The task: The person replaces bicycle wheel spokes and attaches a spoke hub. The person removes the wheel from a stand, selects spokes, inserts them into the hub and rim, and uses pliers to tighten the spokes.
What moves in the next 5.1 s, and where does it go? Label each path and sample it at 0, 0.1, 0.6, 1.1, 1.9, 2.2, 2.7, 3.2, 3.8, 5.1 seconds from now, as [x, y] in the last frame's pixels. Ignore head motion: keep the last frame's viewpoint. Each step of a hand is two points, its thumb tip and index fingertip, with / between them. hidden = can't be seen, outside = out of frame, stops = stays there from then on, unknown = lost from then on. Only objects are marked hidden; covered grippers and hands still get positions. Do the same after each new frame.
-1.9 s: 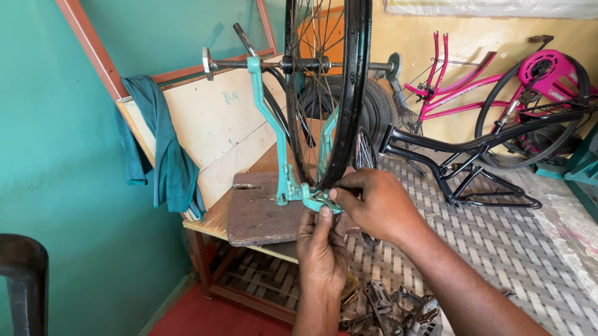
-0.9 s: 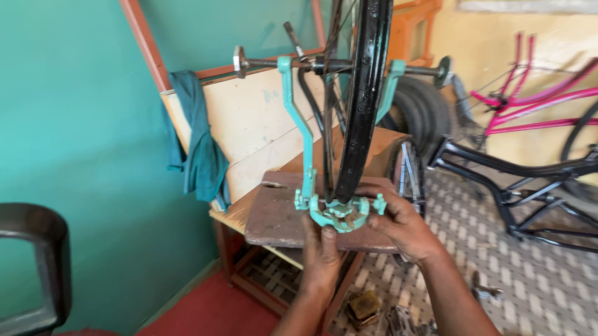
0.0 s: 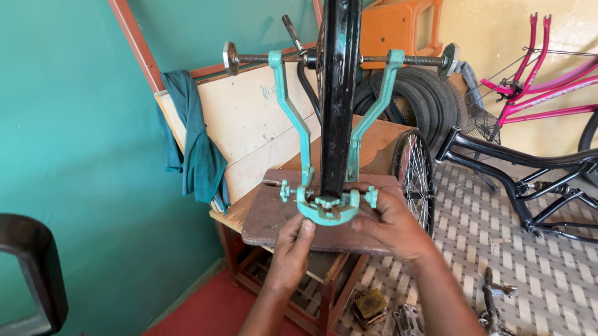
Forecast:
black bicycle wheel without tire: [338, 63] [338, 63] [338, 63] [338, 63] [338, 63] [338, 63] [338, 63] [338, 63] [334, 47] [511, 74]
left hand: [309, 220]/[327, 210] [311, 221]/[326, 211] [309, 218]/[324, 205] [310, 218]/[323, 203] [308, 218]/[320, 206] [307, 217]/[320, 206] [291, 216]/[301, 225] [306, 205]/[273, 203] [327, 191]/[319, 200] outside
right hand: [348, 223]/[342, 196] [369, 208]/[360, 181] [373, 200]/[363, 184] [368, 190]/[362, 182] [368, 194]/[364, 177] [366, 187]/[366, 180] [410, 180]/[396, 172] [356, 221]/[355, 196] [395, 211]/[381, 200] outside

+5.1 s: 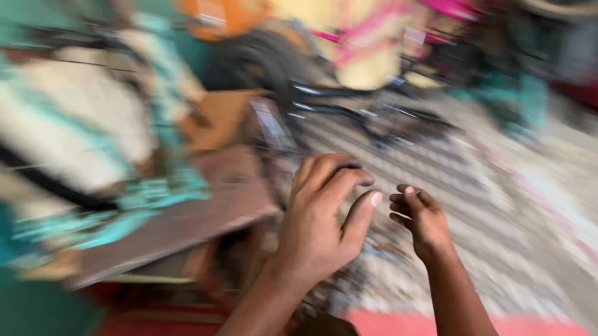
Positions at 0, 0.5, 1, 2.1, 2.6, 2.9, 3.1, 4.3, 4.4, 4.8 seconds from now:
bunch of silver spokes: hidden outside outside outside [577, 333] [463, 185] [420, 163] [256, 144] [285, 150] [292, 158]
left hand: [376, 193]/[368, 175] outside outside [590, 316]/[578, 301] [536, 284]/[521, 272] [465, 187]/[447, 179] [426, 166]/[421, 147] [272, 172]/[277, 163] [291, 180]/[296, 171] [301, 179]/[306, 175]
right hand: [410, 190]/[399, 189] outside outside outside [554, 320]/[555, 319] [470, 211]/[458, 215] [425, 189]/[418, 204] [325, 152]/[314, 149] [314, 141]/[308, 138] [304, 131]/[299, 122]

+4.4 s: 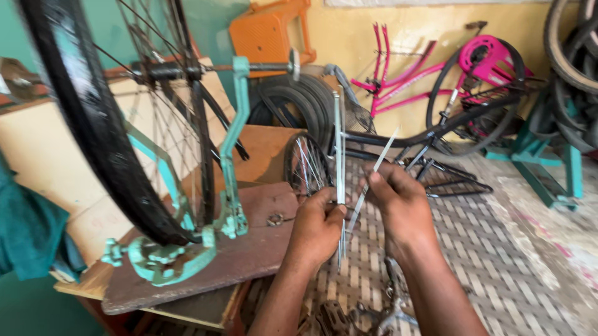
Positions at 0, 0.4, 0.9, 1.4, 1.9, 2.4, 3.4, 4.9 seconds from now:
bunch of silver spokes: [341, 177] [349, 186] [302, 125] [292, 177] [353, 189] [344, 184] [301, 144] [306, 145]
left hand: [343, 207]/[349, 200] [355, 208]/[361, 205] [327, 177]/[330, 162] [286, 223]/[285, 213] [333, 248]/[339, 229] [351, 224]/[349, 207] [317, 176]/[316, 153] [320, 178]/[319, 155]
right hand: [374, 173]/[367, 169] [369, 161]/[362, 153] [384, 186]/[348, 192] [331, 206]/[325, 205] [366, 171]/[366, 162] [370, 183]/[366, 181] [338, 237]/[333, 233] [337, 240]/[331, 235]

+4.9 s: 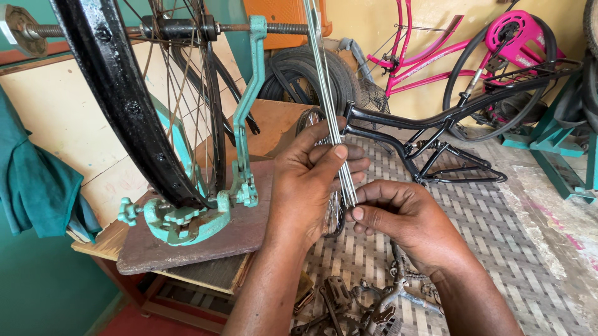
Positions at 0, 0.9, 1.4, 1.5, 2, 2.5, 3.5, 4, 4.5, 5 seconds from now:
bunch of silver spokes: [329, 112] [325, 97] [295, 148] [283, 174] [266, 181] hidden hidden hidden hidden hidden
single silver spoke: hidden hidden hidden hidden hidden hidden outside outside outside [422, 171]
left hand: [342, 147]/[341, 124] [345, 148]/[341, 126] [302, 181]/[297, 172] [288, 195]/[285, 189] [266, 202]/[258, 202] [389, 216]/[376, 198] outside outside outside [427, 167]/[432, 168]
right hand: [355, 214]/[348, 208] [349, 212]/[346, 209] [346, 209]/[350, 205] [352, 213]/[356, 205] [356, 221]/[361, 212] [429, 188]/[431, 191] outside outside outside [447, 183]/[443, 183]

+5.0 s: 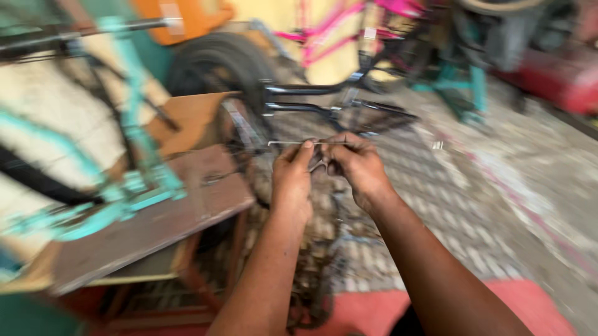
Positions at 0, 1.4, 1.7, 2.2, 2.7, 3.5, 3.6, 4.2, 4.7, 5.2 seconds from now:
single silver spoke: [308, 143] [216, 145] [216, 148] [218, 147] [308, 154] [143, 242] [143, 241] [180, 221] [183, 221] [229, 175]
round metal spoke wrench: [211, 179] [211, 179] [211, 179] [211, 179] [211, 179] [232, 171] [234, 170] [251, 164] [243, 163] [243, 165]
left hand: [310, 138]/[317, 138] [237, 157]/[240, 155] [230, 152]/[230, 154] [232, 152]/[234, 152] [296, 164]/[293, 150] [193, 188]/[192, 184] [192, 186]/[193, 182] [227, 174]/[230, 169] stops
right hand: [328, 147]/[326, 147] [283, 197]/[279, 210] [279, 194]/[287, 200] [281, 198]/[291, 201] [346, 157]/[343, 154] [215, 194]/[221, 187] [220, 194]/[228, 186] [273, 157]/[266, 161] [262, 161]/[254, 151] [259, 167]/[257, 154]

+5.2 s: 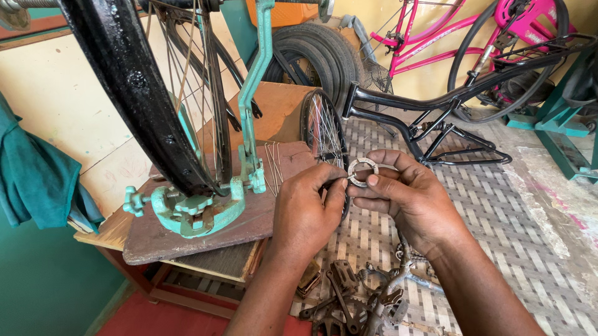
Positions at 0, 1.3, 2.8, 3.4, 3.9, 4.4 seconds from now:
right hand: [374, 177]/[370, 159] [371, 183]/[360, 162] [365, 186]/[357, 163] [370, 179]/[361, 162] [372, 178]/[359, 161] [372, 174]/[365, 164]

